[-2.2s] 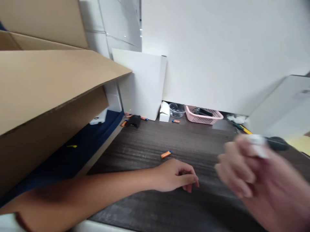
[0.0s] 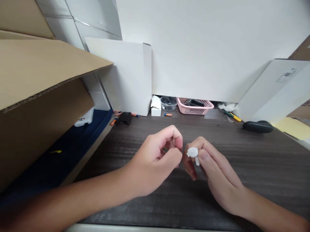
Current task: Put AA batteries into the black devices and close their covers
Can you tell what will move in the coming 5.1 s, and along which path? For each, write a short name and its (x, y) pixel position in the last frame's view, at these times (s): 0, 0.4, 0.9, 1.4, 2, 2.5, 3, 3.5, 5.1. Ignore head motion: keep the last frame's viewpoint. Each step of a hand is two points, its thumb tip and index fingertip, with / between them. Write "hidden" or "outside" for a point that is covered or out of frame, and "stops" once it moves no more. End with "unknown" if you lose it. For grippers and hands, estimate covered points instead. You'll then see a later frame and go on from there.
white wireless earbud: (193, 153) (198, 133) (199, 140) (200, 142) (181, 165) (178, 165) (179, 164) (180, 165) (183, 159)
small silicone ear tip: hidden (196, 217) (196, 217) (185, 191) (173, 160) (173, 162) (175, 162) (176, 163) (179, 158)
left hand: (179, 153)/(179, 152) (180, 148)/(178, 151) outside/(201, 217) (194, 174)/(190, 171) (175, 157)/(177, 166) (176, 162)/(177, 167) (176, 164)/(181, 161) (177, 165)/(178, 166) (174, 161)/(175, 163)
right hand: (198, 152)/(191, 167) (201, 133)/(198, 144) (201, 139)/(200, 151) (203, 140)/(200, 154) (184, 167)/(179, 173) (180, 168)/(179, 175) (183, 169)/(180, 173) (182, 171)/(181, 175) (186, 160)/(182, 169)

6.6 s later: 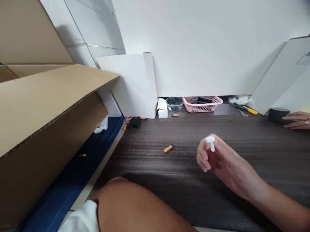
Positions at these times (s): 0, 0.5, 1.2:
white wireless earbud: (210, 141) (223, 136) (220, 148)
right hand: (214, 140)/(210, 154) (222, 136)/(215, 152) (219, 147)/(217, 161)

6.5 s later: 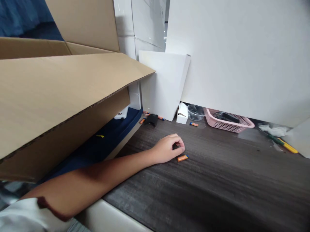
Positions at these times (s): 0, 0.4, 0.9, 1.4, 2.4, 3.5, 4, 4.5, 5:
orange AA battery: (183, 158) (183, 158) (183, 158) (183, 158) (183, 158) (209, 127) (202, 131) (192, 132) (191, 130)
black lint remover: hidden hidden hidden hidden (177, 128) (193, 125) (195, 124) (193, 125) (191, 122)
black battery cover: hidden hidden hidden hidden (177, 139) (193, 146) (193, 163) stops
left hand: (185, 149)/(183, 150) (185, 149)/(184, 150) (186, 148)/(184, 151) (186, 148)/(184, 150) (182, 128)/(183, 130) (198, 130)/(196, 124) (196, 120)/(199, 123) (198, 124)/(197, 126) (197, 126)/(193, 123)

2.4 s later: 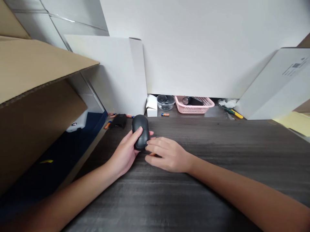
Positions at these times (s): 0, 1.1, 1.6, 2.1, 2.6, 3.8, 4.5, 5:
orange AA battery: (152, 155) (175, 117) (168, 124) (161, 126) (160, 125) (165, 128) hidden hidden
orange AA battery: (165, 115) (165, 115) (165, 115) (166, 116) (168, 117) (162, 131) hidden hidden
black lint remover: (140, 129) (161, 119) (162, 118) (160, 120) (158, 117) (164, 122) (170, 122) (172, 121)
black battery cover: (141, 141) (163, 141) (164, 158) stops
left hand: (144, 128)/(149, 129) (165, 123)/(164, 117) (161, 115)/(167, 115) (164, 118)/(165, 119) (163, 120)/(161, 117) (167, 128)/(168, 122) (167, 131)/(170, 122) (171, 135)/(173, 124)
right hand: (151, 157)/(148, 157) (176, 118)/(173, 119) (170, 123)/(167, 121) (168, 125)/(167, 113) (168, 116)/(167, 116) (163, 136)/(167, 110) (166, 129)/(173, 109) (170, 130)/(177, 107)

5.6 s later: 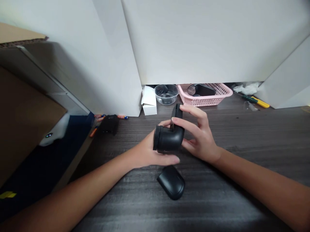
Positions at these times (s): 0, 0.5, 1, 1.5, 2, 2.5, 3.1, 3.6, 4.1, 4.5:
black lint remover: (172, 134) (175, 139) (176, 137) (178, 139) (177, 135) (177, 133) (169, 128) (174, 121) (175, 129) (173, 130)
left hand: (179, 161)/(180, 124) (181, 170)/(182, 125) (177, 168)/(184, 128) (174, 177)/(186, 128) (171, 170)/(175, 133) (172, 160)/(173, 133) (170, 141)/(168, 120) (173, 138)/(169, 122) (171, 130)/(166, 120) (170, 129)/(167, 120)
right hand: (175, 136)/(172, 121) (173, 142)/(187, 112) (172, 139)/(194, 101) (173, 143)/(193, 102) (176, 137)/(199, 100) (178, 134)/(198, 101) (173, 136)/(183, 102) (174, 129)/(174, 127) (181, 122)/(169, 128) (178, 124)/(168, 129)

